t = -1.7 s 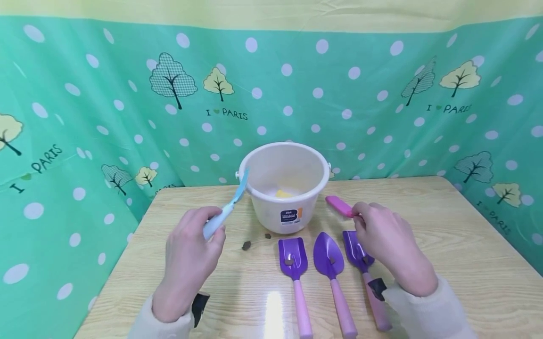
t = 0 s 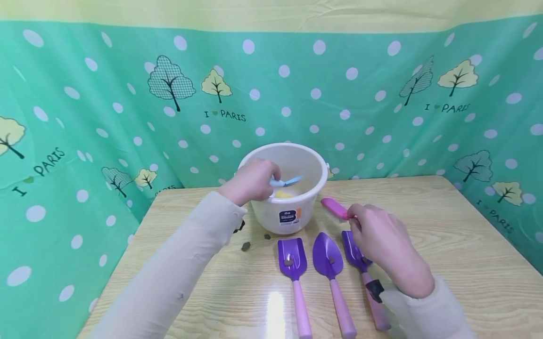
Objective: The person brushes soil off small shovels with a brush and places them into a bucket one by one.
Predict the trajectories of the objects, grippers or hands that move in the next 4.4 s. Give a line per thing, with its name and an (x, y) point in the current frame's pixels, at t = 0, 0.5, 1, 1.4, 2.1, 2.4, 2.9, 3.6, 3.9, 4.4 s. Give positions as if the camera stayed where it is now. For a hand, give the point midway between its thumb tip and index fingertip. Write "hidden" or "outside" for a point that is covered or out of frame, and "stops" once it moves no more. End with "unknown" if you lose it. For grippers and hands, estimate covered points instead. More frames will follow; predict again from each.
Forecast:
light blue toy shovel: (286, 183) (289, 191) (291, 191) (293, 192) (287, 196) stops
left hand: (269, 186) (278, 189) (281, 193) (285, 197) (289, 177) (288, 184) (290, 217) (294, 276) (299, 286) (306, 303)

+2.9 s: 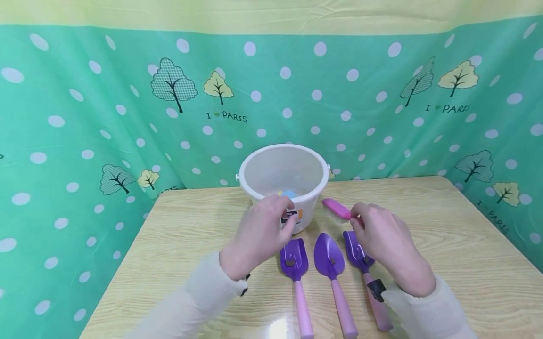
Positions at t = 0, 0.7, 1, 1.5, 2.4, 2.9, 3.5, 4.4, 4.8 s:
pink brush: (342, 211) (342, 211) (343, 211) (341, 212) (339, 215) (339, 215) (337, 218) (317, 246) (307, 246)
purple square shovel with pink handle: (298, 280) (298, 280) (298, 280) (299, 278) (295, 277) (291, 274) (286, 270) (282, 273) (277, 271)
left hand: (291, 216) (296, 275) (301, 286) (308, 303) (293, 308) (284, 303) (277, 291) (272, 282) (270, 281)
right hand: (352, 221) (352, 222) (352, 222) (351, 223) (350, 224) (350, 224) (348, 227) (328, 251) (319, 253)

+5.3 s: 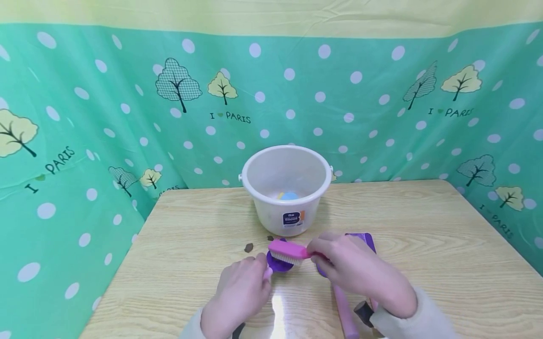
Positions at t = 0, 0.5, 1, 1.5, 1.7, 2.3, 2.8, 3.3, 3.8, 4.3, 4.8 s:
pink brush: (296, 252) (292, 258) (292, 257) (294, 255) (297, 253) (305, 249) (302, 249) (293, 261) (301, 252) (307, 247) (317, 242)
right hand: (308, 261) (301, 266) (303, 265) (305, 263) (308, 262) (313, 258) (312, 258) (304, 269) (312, 263) (317, 258) (326, 251)

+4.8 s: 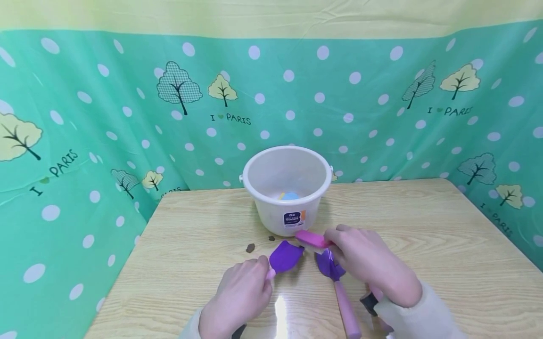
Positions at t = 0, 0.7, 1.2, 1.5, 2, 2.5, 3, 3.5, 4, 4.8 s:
pink brush: (317, 241) (321, 240) (322, 242) (321, 242) (320, 242) (310, 248) (288, 253) (288, 254) (295, 250) (308, 245)
left hand: (266, 280) (267, 275) (267, 281) (265, 282) (264, 277) (262, 274) stops
right hand: (327, 250) (331, 249) (330, 249) (330, 250) (329, 250) (323, 254) (302, 263) (300, 271) (306, 268) (316, 261)

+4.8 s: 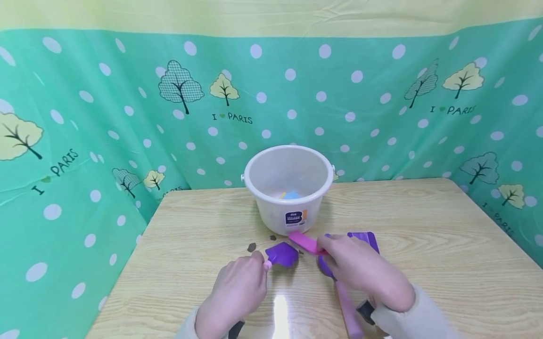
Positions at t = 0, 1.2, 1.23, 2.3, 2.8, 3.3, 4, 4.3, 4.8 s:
pink brush: (310, 245) (295, 251) (295, 251) (313, 245) (321, 240) (335, 231) (346, 214) (352, 207) (357, 203)
purple square shovel with pink handle: (271, 263) (273, 263) (273, 263) (275, 264) (277, 266) (279, 269) (288, 267) (290, 263) (293, 255)
left hand: (262, 272) (265, 273) (265, 273) (268, 273) (265, 277) (266, 277) (271, 277) (273, 275) (276, 269)
right hand: (318, 261) (307, 269) (307, 269) (323, 259) (332, 251) (343, 241) (356, 225) (362, 219) (365, 215)

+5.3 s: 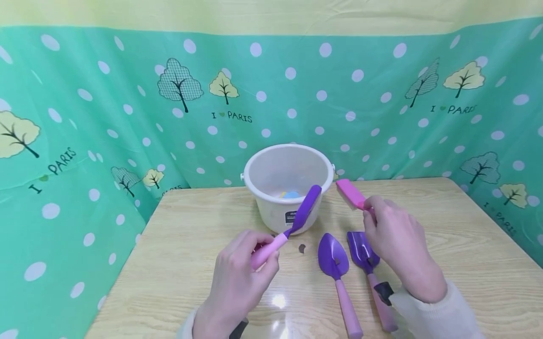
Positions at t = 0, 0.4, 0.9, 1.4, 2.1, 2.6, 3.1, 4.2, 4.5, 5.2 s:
purple square shovel with pink handle: (284, 236) (279, 212) (281, 189) (284, 178) (289, 185) (293, 191) stops
left hand: (270, 252) (264, 226) (269, 199) (274, 186) (277, 186) (280, 190) (280, 193) (285, 184) (286, 196) (304, 248)

